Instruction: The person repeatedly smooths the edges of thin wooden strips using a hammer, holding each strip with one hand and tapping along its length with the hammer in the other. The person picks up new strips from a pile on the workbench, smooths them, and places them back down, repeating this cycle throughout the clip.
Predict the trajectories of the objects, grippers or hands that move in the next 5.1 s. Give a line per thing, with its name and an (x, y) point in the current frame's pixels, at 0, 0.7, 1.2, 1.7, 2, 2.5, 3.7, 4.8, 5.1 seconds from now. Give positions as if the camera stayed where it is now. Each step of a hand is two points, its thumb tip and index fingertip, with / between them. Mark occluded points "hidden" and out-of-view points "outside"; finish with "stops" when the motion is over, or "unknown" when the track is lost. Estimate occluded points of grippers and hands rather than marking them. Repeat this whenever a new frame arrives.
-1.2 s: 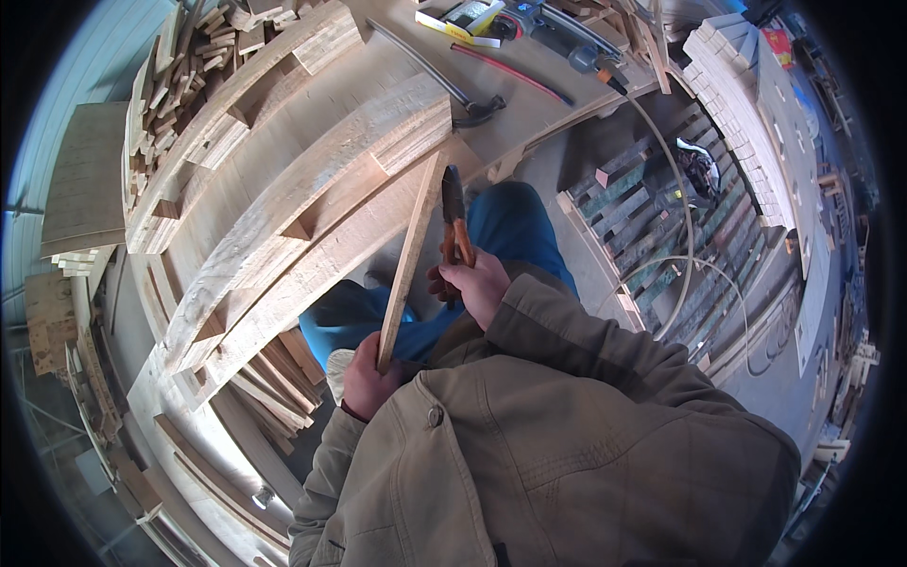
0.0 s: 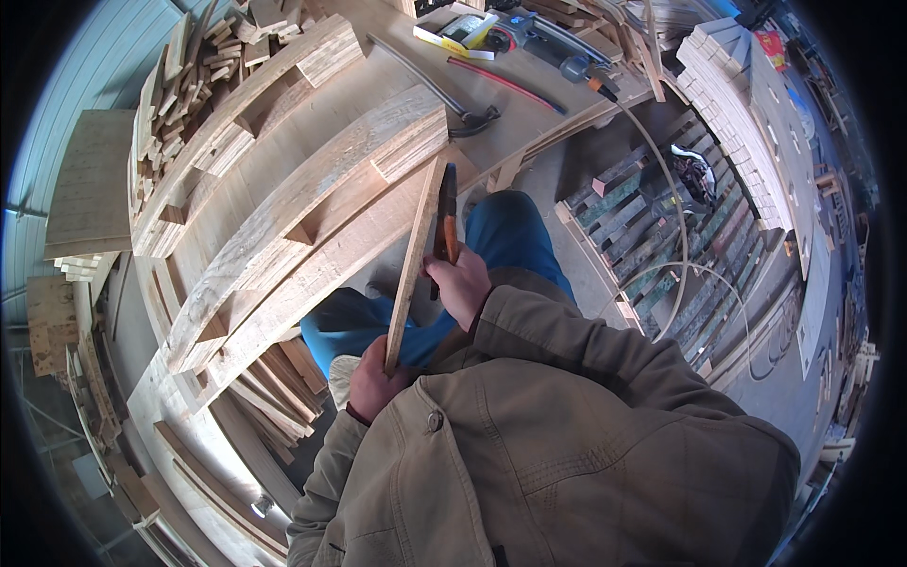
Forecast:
orange-handled pliers: (448, 224) (444, 220) (486, 234) (475, 239) (457, 255) (492, 237) (490, 254) (495, 221) (496, 222)
thin wooden strip: (414, 262) (411, 259) (378, 270) (376, 266) (358, 258) (218, 247) (146, 90) hidden hidden
thin wooden strip: (153, 303) (153, 303) (153, 303) (153, 303) (153, 303) (153, 303) (153, 303) (153, 303) (159, 343)
left hand: (406, 369)/(394, 338) (408, 369)/(400, 338) (366, 382)/(368, 359) (359, 384)/(359, 349) (351, 380)/(350, 344) (277, 364)/(277, 346) (122, 111)/(120, 127) (166, 380)/(164, 384) (214, 375)/(191, 376)
right hand: (427, 258)/(426, 256) (428, 260)/(431, 245) (485, 280)/(483, 264) (490, 267)/(482, 244) (484, 276)/(474, 253) (498, 268)/(491, 250) (499, 280)/(489, 271) (501, 258)/(491, 243) (501, 259)/(491, 242)

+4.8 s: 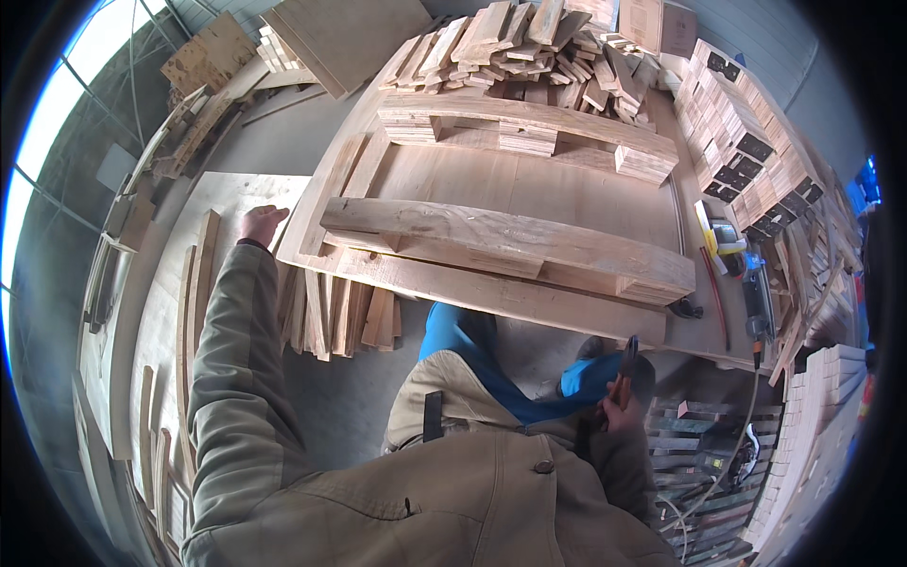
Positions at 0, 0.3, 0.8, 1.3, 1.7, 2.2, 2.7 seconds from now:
orange-handled pliers: (626, 374) (627, 375) (627, 377) (627, 375) (627, 376) (618, 379) (610, 386)
thin wooden strip: (333, 187) (326, 187) (325, 186) (314, 187) (303, 149) (360, 80) (478, 10)
left hand: (286, 211)/(277, 208) (325, 252)/(302, 229) (318, 240)/(306, 224) (291, 217)/(302, 218) (296, 193)/(298, 186) (328, 150)/(329, 146) (431, 38)/(432, 42)

